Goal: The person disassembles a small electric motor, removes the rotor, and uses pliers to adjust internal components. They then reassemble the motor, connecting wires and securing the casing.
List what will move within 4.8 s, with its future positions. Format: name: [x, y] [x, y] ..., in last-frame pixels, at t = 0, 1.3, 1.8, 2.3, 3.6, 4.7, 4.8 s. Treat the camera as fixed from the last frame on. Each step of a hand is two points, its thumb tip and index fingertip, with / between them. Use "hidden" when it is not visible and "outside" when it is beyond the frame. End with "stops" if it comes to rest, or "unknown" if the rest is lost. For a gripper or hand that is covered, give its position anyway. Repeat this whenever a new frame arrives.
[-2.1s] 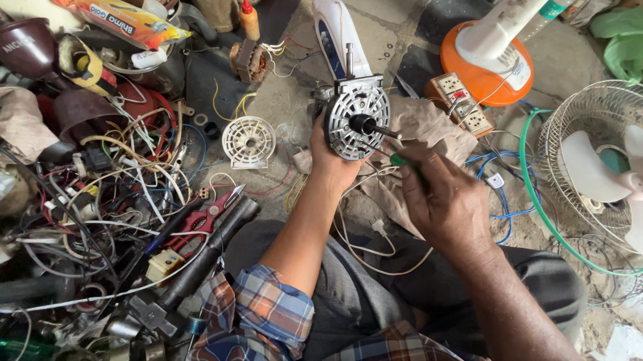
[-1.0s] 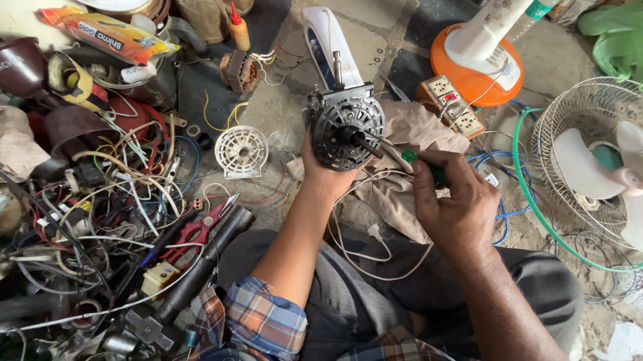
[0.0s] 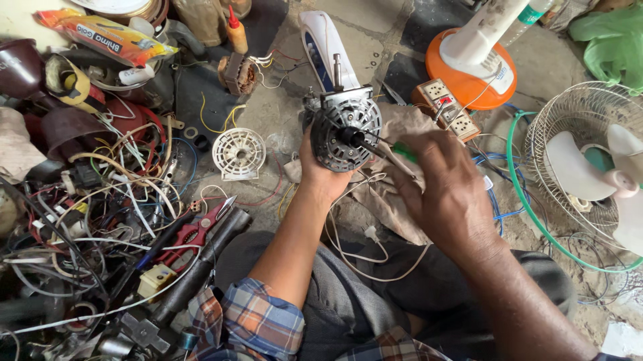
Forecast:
black round slotted motor cover: [346, 133] [346, 133] [345, 136] [350, 138] [517, 184] [494, 219] [494, 219]
green-handled screwdriver: [402, 149] [410, 142] [440, 138] [399, 187] hidden hidden hidden
left hand: [314, 117]/[343, 111] [311, 117]/[346, 109] [316, 113]/[341, 106] [314, 119]/[346, 114] [313, 121]/[346, 119] [323, 136]/[338, 132] unknown
right hand: [396, 172]/[405, 146] [419, 143]/[422, 135] [442, 147]/[464, 116] [381, 136]/[379, 138] [552, 196]/[551, 197] outside outside

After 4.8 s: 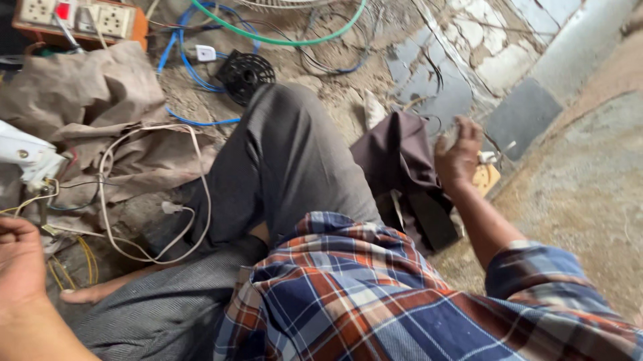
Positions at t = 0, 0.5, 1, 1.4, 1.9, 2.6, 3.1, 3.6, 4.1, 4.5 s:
short metal pivot pin: hidden hidden outside outside outside outside outside outside [12, 192] hidden
right hand: [437, 138]/[449, 118] [399, 203]/[417, 193] [288, 115]/[295, 107] [1, 238]/[23, 231] [10, 211]/[53, 236] [20, 237]/[27, 218] [159, 164]/[158, 151] [68, 187]/[45, 155] [14, 214]/outside [215, 44]/[213, 26]

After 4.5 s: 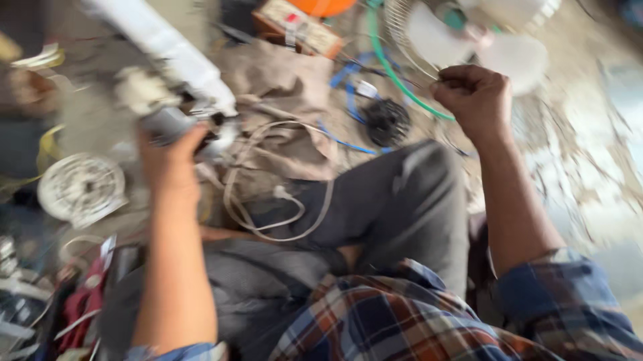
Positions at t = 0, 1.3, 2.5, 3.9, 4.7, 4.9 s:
grey motor housing with cream gearbox: [176, 118] [98, 127] [112, 138] [99, 137] [46, 161] [53, 166]
red-handled pliers: hidden outside hidden hidden [275, 252] [268, 206]
short metal pivot pin: hidden hidden [125, 71] [138, 78] [100, 87] [102, 82]
left hand: [200, 129]/[159, 102] [102, 112]/[99, 135] [109, 133]/[106, 137] [124, 138]/[80, 135] [101, 150]/outside [110, 151]/outside
right hand: [432, 92]/[438, 79] [165, 190]/[152, 181] [164, 335]/[163, 326] outside [296, 260]/[274, 227] [291, 231]/[288, 197]

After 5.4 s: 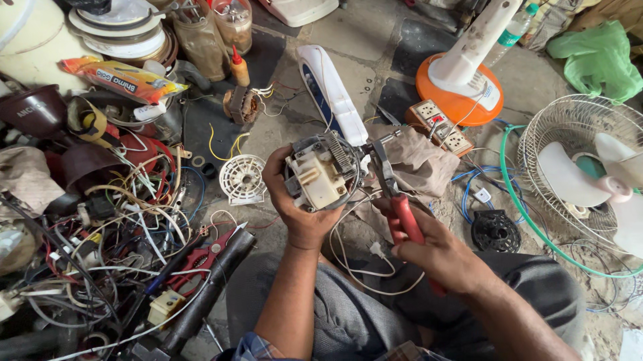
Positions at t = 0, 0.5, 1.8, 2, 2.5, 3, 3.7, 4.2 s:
grey motor housing with cream gearbox: [323, 174] [327, 173] [349, 172] [365, 196] [363, 190] [355, 172] stops
red-handled pliers: [400, 206] [396, 209] [392, 332] stops
short metal pivot pin: [388, 137] [391, 149] [402, 200] [402, 236] [397, 219] [393, 203] [401, 206] [385, 200]
left hand: [352, 180]/[288, 150] [360, 185]/[300, 147] [364, 192]/[345, 154] [372, 226]/[364, 166] [372, 208]/[358, 171] [364, 189]/[351, 161] [362, 192]/[349, 158] [362, 194]/[349, 158]
right hand: [398, 252]/[382, 206] [391, 254]/[382, 227] [425, 218]/[430, 191] [393, 228]/[388, 248] [380, 231]/[387, 221] [386, 213]/[391, 203] [386, 216]/[391, 199] [385, 212]/[387, 218]

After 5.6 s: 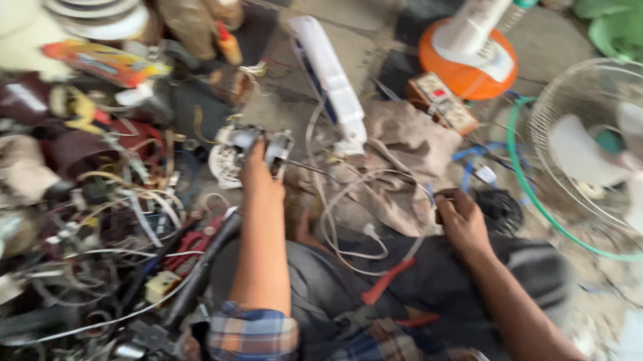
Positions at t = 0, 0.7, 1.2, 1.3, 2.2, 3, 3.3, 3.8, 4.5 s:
grey motor housing with cream gearbox: [257, 148] [238, 135] outside outside hidden hidden hidden hidden hidden
short metal pivot pin: hidden hidden hidden hidden hidden [325, 185] [304, 159] [320, 158] [306, 143]
beige cloth rag: [397, 165] [397, 165] [397, 165] [397, 165] [397, 165] [397, 165] [397, 165] [404, 157] [383, 173]
left hand: [262, 138]/[261, 145] [245, 164]/[203, 118] outside outside [425, 273]/[424, 243] [323, 167]/[320, 166] [298, 138]/[296, 137] [316, 140]/[315, 141] [321, 141]/[311, 137]
right hand: [438, 196]/[433, 196] [423, 218]/[428, 216] [417, 231]/[422, 227] [416, 233]/[420, 229] [439, 250]/[423, 249] [504, 212]/[502, 197] [459, 173]/[478, 143] [416, 146]/[410, 136] [406, 136]/[428, 94]

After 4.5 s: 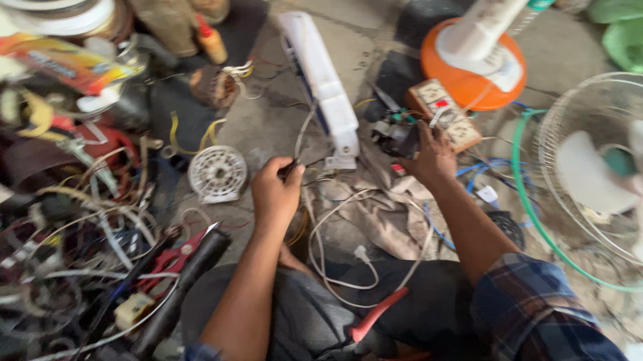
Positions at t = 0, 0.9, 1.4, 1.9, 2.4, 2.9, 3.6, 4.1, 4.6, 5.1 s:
red-handled pliers: [374, 321] [374, 321] [374, 321] [374, 321] [367, 341] [390, 337] [426, 234] [416, 235] [415, 225] [413, 224]
short metal pivot pin: [287, 169] [266, 161] [266, 161] [266, 161] [266, 161] [266, 161] [266, 161] [266, 161] hidden hidden
dark motor with copper windings and gearbox: [395, 137] [420, 121] [346, 171] [312, 163] [301, 163] [286, 155] [282, 192] [309, 227] [315, 227] [320, 223]
left hand: [303, 168]/[293, 164] [192, 85]/[203, 90] [344, 190]/[357, 157] [288, 164]/[314, 144] [255, 154]/[304, 134] [249, 162]/[287, 137] [313, 244]/[256, 150] [353, 273]/[269, 178] [355, 268]/[272, 178] [360, 264]/[280, 179]
right hand: [398, 161]/[424, 119] [409, 153]/[444, 121] [340, 211]/[381, 161] [360, 355]/[359, 311] outside/[368, 329] [409, 344]/[395, 328] [428, 297]/[414, 223] [402, 307]/[394, 235] [408, 296]/[400, 231] [403, 302]/[392, 233]

